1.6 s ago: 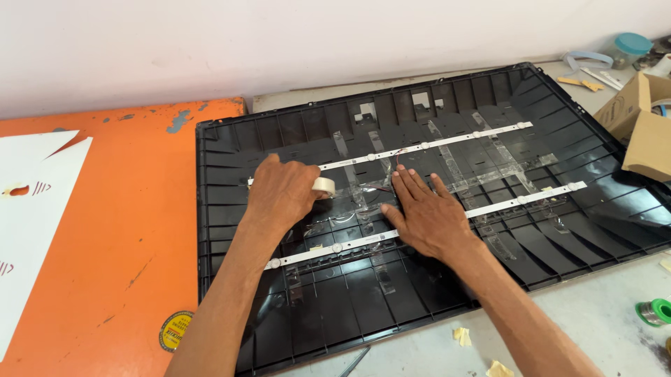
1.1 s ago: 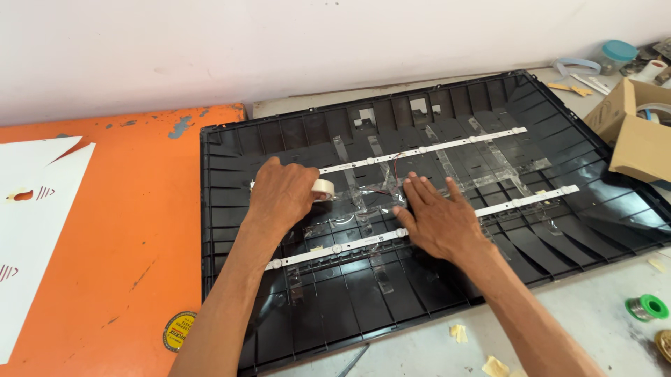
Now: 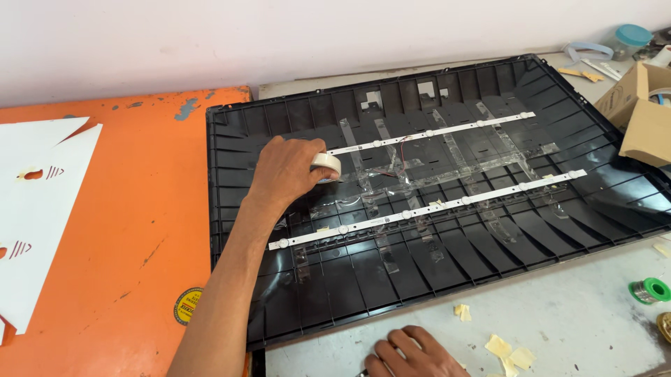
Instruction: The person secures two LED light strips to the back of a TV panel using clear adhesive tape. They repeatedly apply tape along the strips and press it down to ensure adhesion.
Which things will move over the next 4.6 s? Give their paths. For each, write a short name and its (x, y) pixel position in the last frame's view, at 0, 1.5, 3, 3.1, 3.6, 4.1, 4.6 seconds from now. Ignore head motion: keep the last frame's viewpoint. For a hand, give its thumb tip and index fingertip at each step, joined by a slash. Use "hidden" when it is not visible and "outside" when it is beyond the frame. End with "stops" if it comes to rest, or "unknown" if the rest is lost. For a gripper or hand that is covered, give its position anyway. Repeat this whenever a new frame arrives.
roll of clear adhesive tape: (326, 168) (332, 167) (327, 168) (327, 168) (309, 153) (179, 73) (160, 71)
small metal cutters: (363, 374) (355, 188) hidden hidden (348, 227) hidden hidden
left hand: (339, 176)/(320, 162) (347, 174)/(326, 162) (340, 170)/(325, 164) (340, 171)/(325, 164) (323, 154)/(305, 149) (210, 54)/(180, 62) (190, 53)/(160, 57)
right hand: (369, 370)/(377, 359) (363, 202)/(378, 194) (359, 212)/(367, 200) (356, 217)/(367, 202) (353, 248)/(369, 223) (374, 354)/(373, 305) (349, 222)/(342, 189)

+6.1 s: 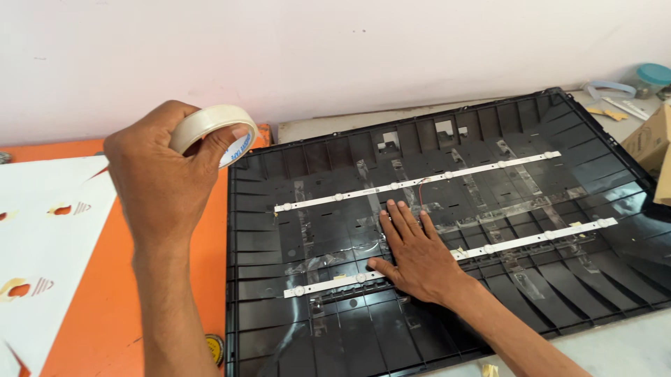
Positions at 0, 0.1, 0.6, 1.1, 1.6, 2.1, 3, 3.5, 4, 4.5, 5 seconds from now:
roll of clear adhesive tape: (215, 137) (214, 141) (213, 139) (225, 148) (223, 148) (233, 144) (234, 152) (234, 151) (219, 153) (217, 146) (262, 165)
left hand: (246, 126)/(214, 131) (245, 127)/(215, 131) (237, 125)/(205, 131) (252, 129)/(224, 131) (252, 133)/(223, 136) (262, 128)/(233, 133) (271, 136)/(240, 133) (272, 139)/(246, 137) (256, 138)/(229, 143) (247, 138)/(231, 145) (300, 171)/(284, 158)
right hand: (369, 263)/(386, 213) (370, 262)/(383, 213) (285, 235)/(294, 190) (332, 204)/(355, 166) (341, 204)/(367, 180) (420, 203)/(408, 163) (464, 191)/(458, 149) (536, 190)/(522, 142) (569, 224)/(534, 169) (623, 291)/(580, 218) (648, 305)/(659, 247)

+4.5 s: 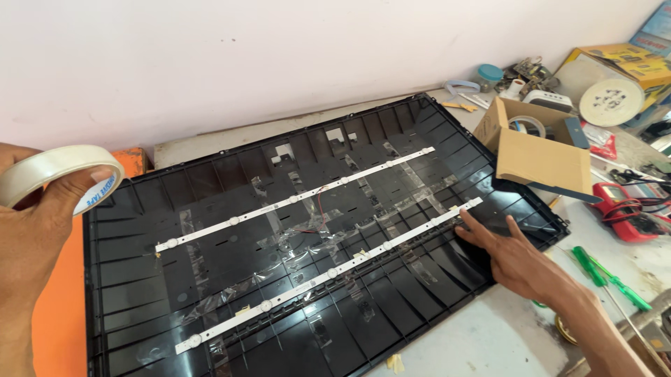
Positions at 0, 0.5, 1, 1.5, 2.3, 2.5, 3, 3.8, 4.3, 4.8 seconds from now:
roll of clear adhesive tape: (61, 181) (123, 197) outside hidden hidden hidden (607, 258) stops
black TV back panel with LED strips: (315, 236) (315, 236) (315, 236) (315, 236) (359, 237) (355, 237) (341, 242) (345, 241) (352, 255) (377, 249)
left hand: (91, 172)/(72, 182) (159, 207)/(135, 194) outside outside/(327, 335) outside/(338, 369) outside/(322, 344) outside/(323, 348) outside/(304, 349) outside/(343, 311) (368, 348)/(379, 333)
right hand: (501, 264)/(462, 206) (514, 279)/(517, 228) outside (494, 355)/(496, 313) (492, 315)/(508, 279) (471, 351)/(475, 298) (371, 362)/(355, 327) (433, 316)/(419, 309) (427, 364)/(407, 305) (500, 312)/(502, 294)

